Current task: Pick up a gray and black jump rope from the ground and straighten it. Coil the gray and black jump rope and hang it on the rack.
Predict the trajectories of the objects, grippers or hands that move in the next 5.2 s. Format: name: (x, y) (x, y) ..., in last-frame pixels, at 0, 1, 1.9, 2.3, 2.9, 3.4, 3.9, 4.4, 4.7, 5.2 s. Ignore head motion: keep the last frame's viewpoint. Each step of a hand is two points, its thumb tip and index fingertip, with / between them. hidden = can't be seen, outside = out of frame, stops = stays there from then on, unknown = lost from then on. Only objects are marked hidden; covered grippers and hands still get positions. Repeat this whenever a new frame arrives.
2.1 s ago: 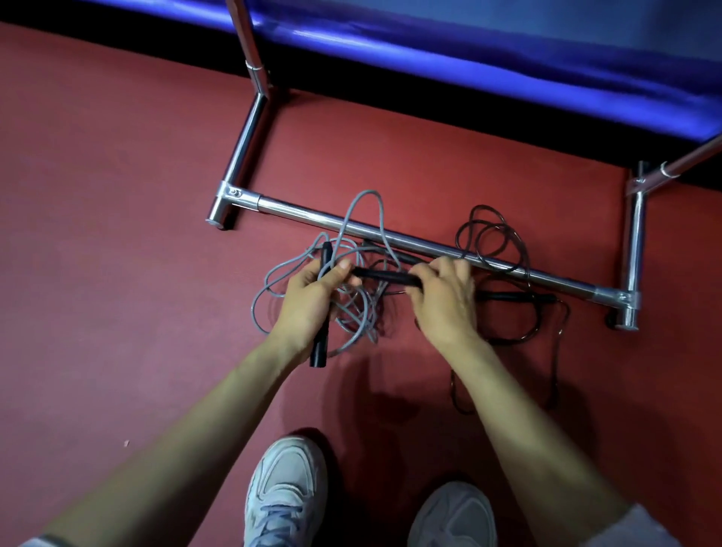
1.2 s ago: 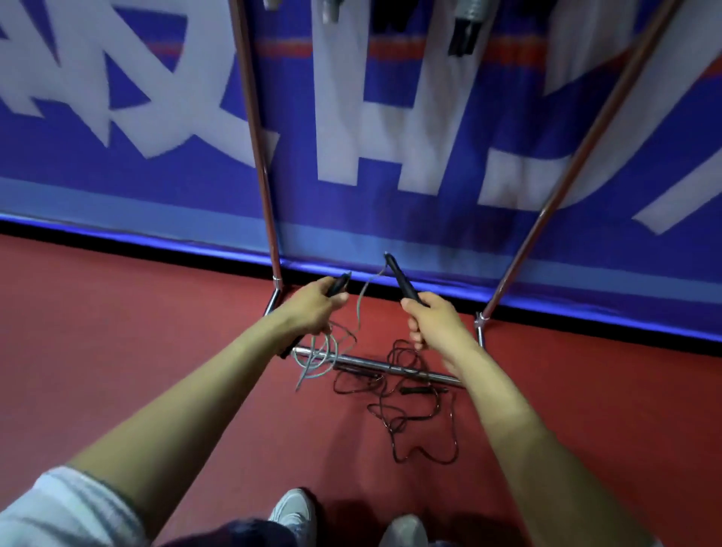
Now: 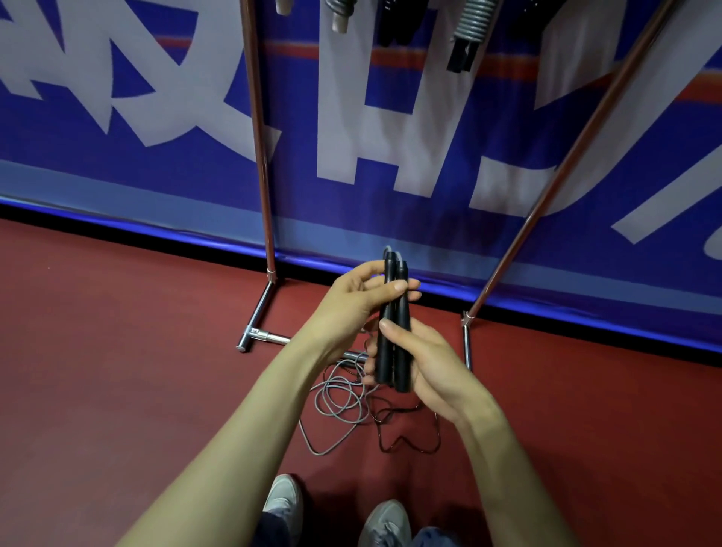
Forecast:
gray jump rope with black handles: (394, 321) (419, 328) (473, 291) (473, 281) (471, 264) hidden hidden hidden hidden hidden
left hand: (403, 284)/(403, 269) (376, 275)/(370, 283) (404, 288)/(387, 298) unknown
right hand: (376, 323)/(368, 324) (411, 343)/(415, 345) (458, 269)/(445, 282) unknown

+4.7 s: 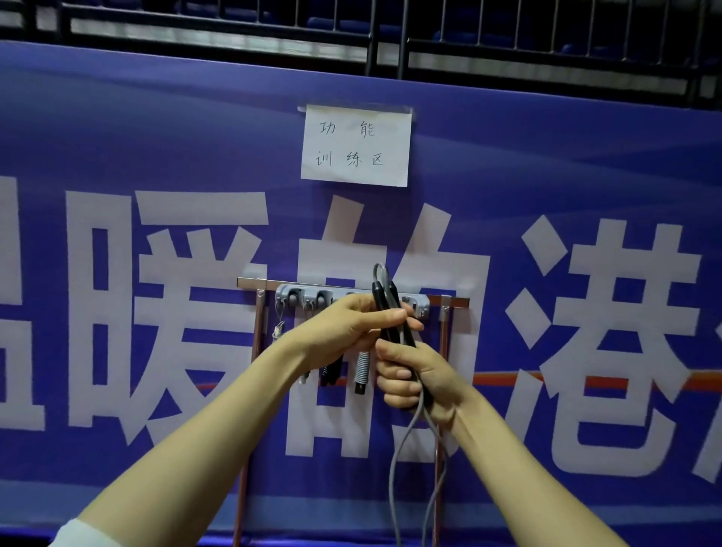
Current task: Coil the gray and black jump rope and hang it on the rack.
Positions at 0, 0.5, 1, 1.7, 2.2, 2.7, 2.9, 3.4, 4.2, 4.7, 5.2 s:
gray jump rope with black handles: (395, 327) (384, 321) (406, 286) (387, 264) (360, 315) (356, 392) (377, 364) (380, 295) (378, 314) (341, 389) (343, 370)
left hand: (402, 315)/(414, 314) (393, 299)/(398, 300) (396, 318)/(403, 358) (378, 306)/(402, 327) (358, 344)/(358, 354) (366, 373)/(364, 372) (374, 354)/(366, 356) (382, 321)/(392, 336) (371, 337)/(370, 342) (355, 373)/(361, 374) (362, 350)/(363, 343)
right hand: (366, 343)/(388, 363) (365, 346)/(370, 363) (385, 290)/(383, 312) (370, 270)/(376, 303) (357, 337)/(360, 336) (384, 406)/(389, 400) (392, 361)/(390, 348) (385, 310)/(390, 305) (370, 288)/(375, 324) (339, 397)/(357, 397) (347, 387)/(370, 390)

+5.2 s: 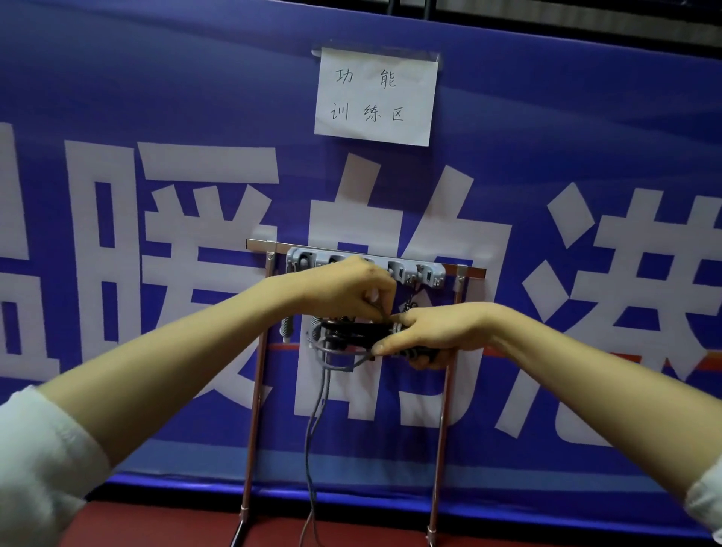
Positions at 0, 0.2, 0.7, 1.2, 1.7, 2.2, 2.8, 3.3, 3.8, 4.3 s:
gray jump rope with black handles: (363, 337) (384, 330) (403, 266) (411, 271) (422, 280) (427, 292) (390, 365) (414, 272) (421, 288) (418, 274)
left hand: (384, 317)/(384, 310) (380, 319)/(372, 316) (408, 283)/(416, 300) (411, 284)/(419, 275) (425, 285)/(432, 292) (416, 316)/(431, 311) (404, 306)/(382, 292) (412, 304)/(398, 313) (402, 268)/(408, 277) (417, 290)/(415, 302)
right hand: (370, 355)/(390, 359) (387, 348)/(393, 335) (410, 270)/(407, 235) (390, 302)/(402, 285) (421, 253)/(408, 289) (429, 264)/(412, 305) (383, 359)/(402, 372) (410, 272)/(422, 252) (411, 291)/(429, 252) (414, 280)/(419, 248)

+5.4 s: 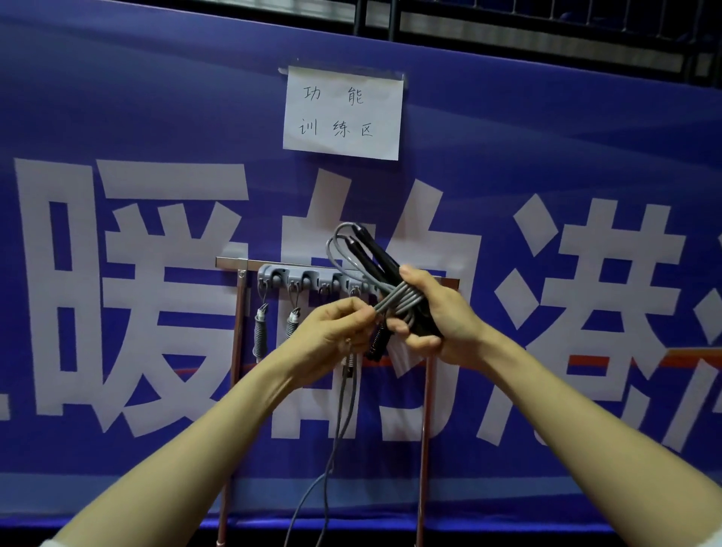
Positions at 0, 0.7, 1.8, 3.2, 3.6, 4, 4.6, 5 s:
gray jump rope with black handles: (397, 293) (386, 372) (394, 293) (380, 385) (392, 325) (384, 306) (389, 304) (383, 300)
left hand: (376, 310)/(374, 323) (366, 347)/(370, 340) (383, 305)/(388, 299) (363, 368)/(364, 364) (375, 321)/(364, 312) (364, 307)/(378, 333) (375, 314)/(387, 317) (389, 309)/(405, 290)
right hand: (397, 267)/(372, 304) (377, 354)/(376, 396) (383, 308)/(388, 268) (366, 370)/(373, 409) (371, 333)/(374, 306) (375, 316)/(379, 273) (379, 310)/(392, 291) (381, 280)/(381, 315)

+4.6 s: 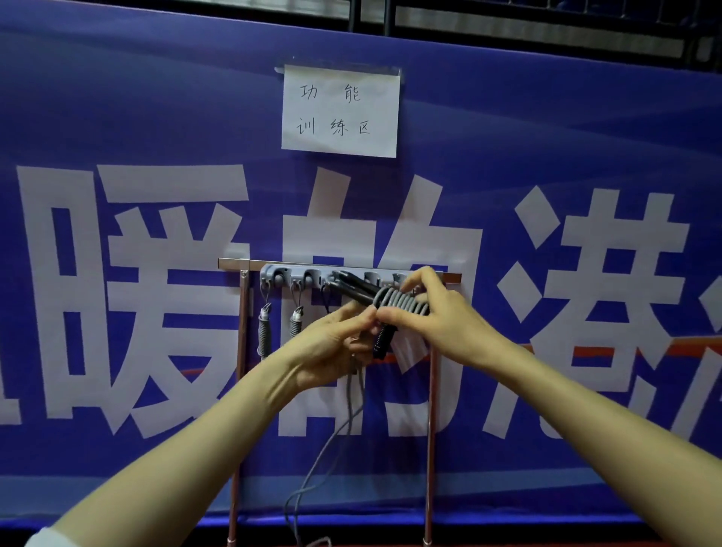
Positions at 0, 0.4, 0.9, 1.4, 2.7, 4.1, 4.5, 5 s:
gray jump rope with black handles: (390, 300) (384, 296) (397, 317) (387, 310) (398, 383) (411, 296) (412, 304) (411, 320)
left hand: (377, 310)/(388, 313) (390, 305)/(406, 285) (387, 313)/(395, 305) (387, 303)/(391, 315) (393, 352)/(399, 346) (391, 298)/(408, 327) (399, 315)/(411, 317) (395, 315)/(404, 309)
right hand: (380, 306)/(393, 287) (381, 276)/(383, 311) (389, 282)/(380, 331) (382, 282)/(384, 324) (375, 366)/(390, 385) (406, 306)/(409, 276) (402, 309)/(398, 276) (403, 288)/(398, 329)

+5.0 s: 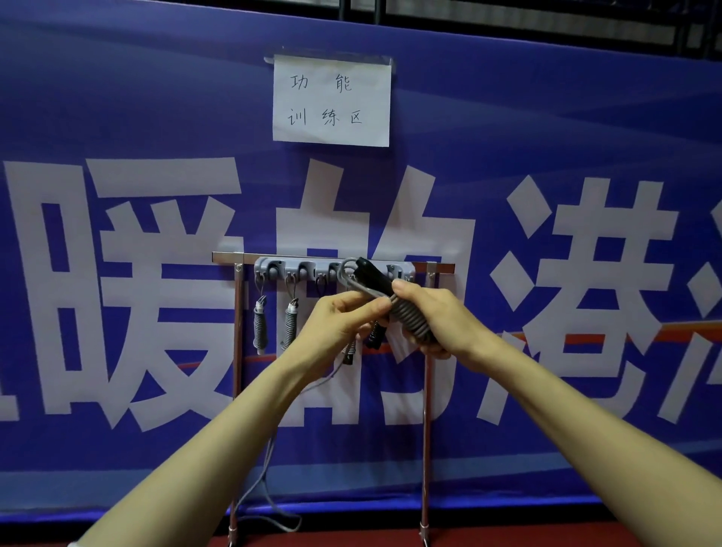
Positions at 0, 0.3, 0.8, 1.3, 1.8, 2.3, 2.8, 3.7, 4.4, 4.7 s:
gray jump rope with black handles: (402, 308) (400, 311) (400, 308) (396, 371) (391, 307) (389, 304) (383, 311) (394, 328) (393, 370) (405, 305)
left hand: (386, 303)/(395, 297) (382, 317)/(388, 310) (366, 313)/(367, 312) (374, 341)/(382, 337) (371, 295)/(387, 325) (382, 324)/(382, 327) (378, 309)/(387, 310) (371, 336)/(371, 338) (368, 343)/(378, 335) (377, 283)/(378, 285)
right hand: (393, 277)/(390, 317) (394, 281)/(392, 323) (401, 273)/(385, 329) (374, 353)/(389, 384) (384, 316)/(387, 283) (384, 312)/(382, 272) (380, 295)/(386, 314) (383, 299)/(387, 351) (371, 343)/(407, 388) (385, 304)/(420, 308)

